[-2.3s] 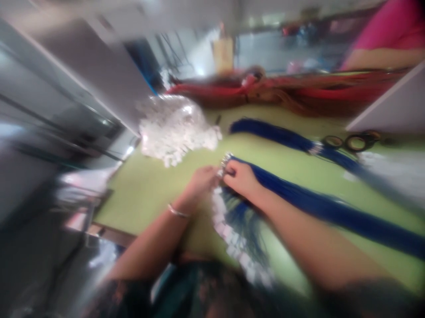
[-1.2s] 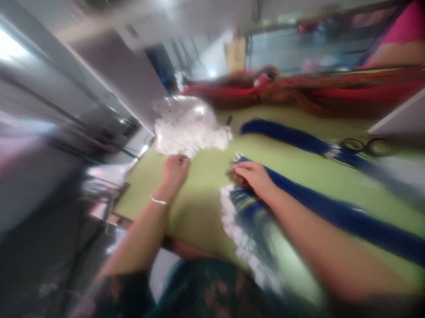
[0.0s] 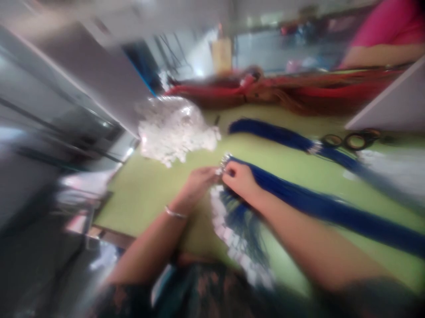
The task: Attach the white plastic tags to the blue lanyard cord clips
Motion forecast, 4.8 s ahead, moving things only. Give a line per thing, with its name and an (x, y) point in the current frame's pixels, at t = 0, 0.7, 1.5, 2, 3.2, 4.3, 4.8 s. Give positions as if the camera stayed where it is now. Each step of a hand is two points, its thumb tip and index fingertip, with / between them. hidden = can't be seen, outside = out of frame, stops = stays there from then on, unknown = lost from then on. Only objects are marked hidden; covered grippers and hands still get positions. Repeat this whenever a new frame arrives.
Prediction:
small white plastic tag: hidden hidden (185, 156) (216, 169) (219, 173) hidden hidden
small white plastic tag: hidden hidden hidden hidden hidden (170, 162) (215, 165)
left hand: (218, 170)/(221, 171) (221, 175)/(220, 175) (186, 158)/(186, 157) (217, 168)/(218, 165) (221, 172)/(218, 172) (172, 163)/(174, 163) (215, 167)/(214, 162)
right hand: (225, 175)/(225, 176) (225, 177)/(225, 181) (227, 169)/(222, 164) (225, 173)/(223, 175) (226, 175)/(226, 180) (224, 177)/(222, 176) (227, 175)/(226, 174)

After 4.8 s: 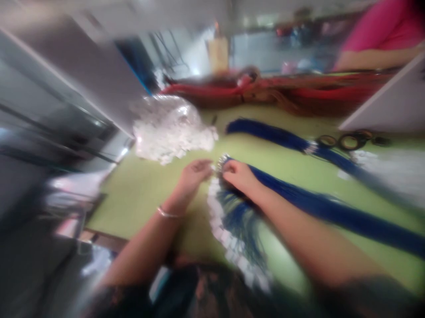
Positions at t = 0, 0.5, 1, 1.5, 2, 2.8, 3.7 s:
small white plastic tag: (212, 166) (215, 173) (215, 175) (219, 175) (217, 193) hidden hidden
left hand: (212, 168)/(212, 163) (216, 170)/(216, 176) (217, 173)/(217, 178) (220, 175)/(221, 176) (216, 193)/(217, 196) unknown

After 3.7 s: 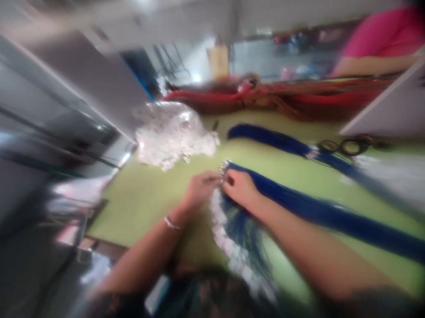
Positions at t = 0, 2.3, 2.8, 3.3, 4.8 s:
small white plastic tag: hidden hidden hidden (187, 159) (221, 172)
left hand: (221, 181)/(222, 178) (223, 181)/(222, 182) (180, 157)/(183, 158) (192, 160)/(192, 160) (224, 166)/(222, 175)
right hand: (225, 182)/(226, 185) (228, 188)/(230, 179) (228, 173)/(225, 169) (231, 169)/(229, 169) (229, 173)/(227, 173)

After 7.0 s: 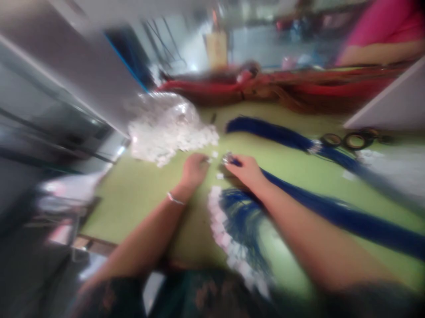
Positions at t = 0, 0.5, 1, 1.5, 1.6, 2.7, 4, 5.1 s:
small white plastic tag: (209, 161) (212, 159) (221, 164) (223, 168) (223, 168) hidden hidden hidden
small white plastic tag: (214, 154) (214, 154) (214, 154) (214, 154) (214, 154) (213, 156) (222, 165) (220, 172)
left hand: (206, 163)/(209, 160) (214, 161)/(213, 158) (221, 165)/(224, 164) (223, 168)/(225, 166) (223, 168)/(225, 165) (212, 158)/(213, 153) (227, 165)/(226, 168) (181, 141)/(180, 133)

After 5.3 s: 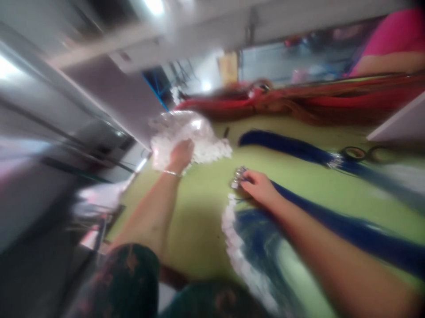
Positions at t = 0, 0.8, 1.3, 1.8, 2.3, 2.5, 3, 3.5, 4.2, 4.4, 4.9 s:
bundle of blue lanyard cords with metal clips: (311, 212) (313, 214) (321, 215) (318, 214) (318, 215) (319, 215) (321, 215) (322, 215) (317, 214) stops
small white plastic tag: hidden (214, 181) (224, 177) (235, 181) (236, 183) (236, 183) (235, 182) hidden hidden hidden hidden
small white plastic tag: hidden hidden hidden (209, 175) (209, 175) (209, 175) (209, 175) (209, 175) (209, 176) (209, 177) (230, 185)
left hand: (193, 146)/(192, 141) (210, 182)/(212, 177) (226, 176)/(225, 177) (237, 181)/(237, 181) (237, 184)/(234, 182) (235, 183)/(234, 182) (235, 183)/(238, 183) (236, 185)/(241, 185) (229, 188)/(224, 190) (218, 176)/(212, 176) (233, 181)/(233, 182)
right hand: (241, 183)/(241, 185) (240, 184)/(241, 186) (243, 182)/(240, 182) (240, 183)/(241, 184) (240, 185)/(242, 187) (242, 185)/(245, 187) (241, 177)/(242, 181) (241, 174)/(241, 181) (243, 181)/(240, 177) stops

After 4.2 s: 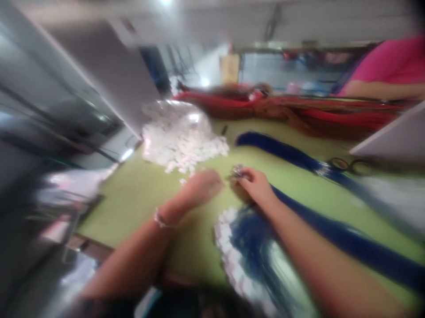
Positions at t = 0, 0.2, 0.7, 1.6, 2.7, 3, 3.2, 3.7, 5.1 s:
small white plastic tag: (204, 172) (204, 172) (226, 182) (230, 181) (231, 184) (232, 189) (227, 195) stops
small white plastic tag: (198, 176) (198, 176) (198, 176) (198, 176) (198, 176) (198, 176) (198, 176) (208, 179) (228, 181)
left hand: (224, 186)/(219, 187) (213, 173)/(207, 172) (228, 178)/(228, 180) (230, 179)/(230, 180) (231, 183)/(231, 183) (235, 193)/(235, 193) (225, 191)/(224, 194) (212, 180)/(212, 179) (231, 184)/(230, 182)
right hand: (239, 180)/(235, 176) (237, 181)/(237, 183) (240, 181)/(238, 182) (237, 184)/(237, 185) (237, 186)/(237, 188) (237, 181)/(238, 187) (237, 180)/(236, 180) (237, 183)/(238, 185) (237, 187)/(237, 186)

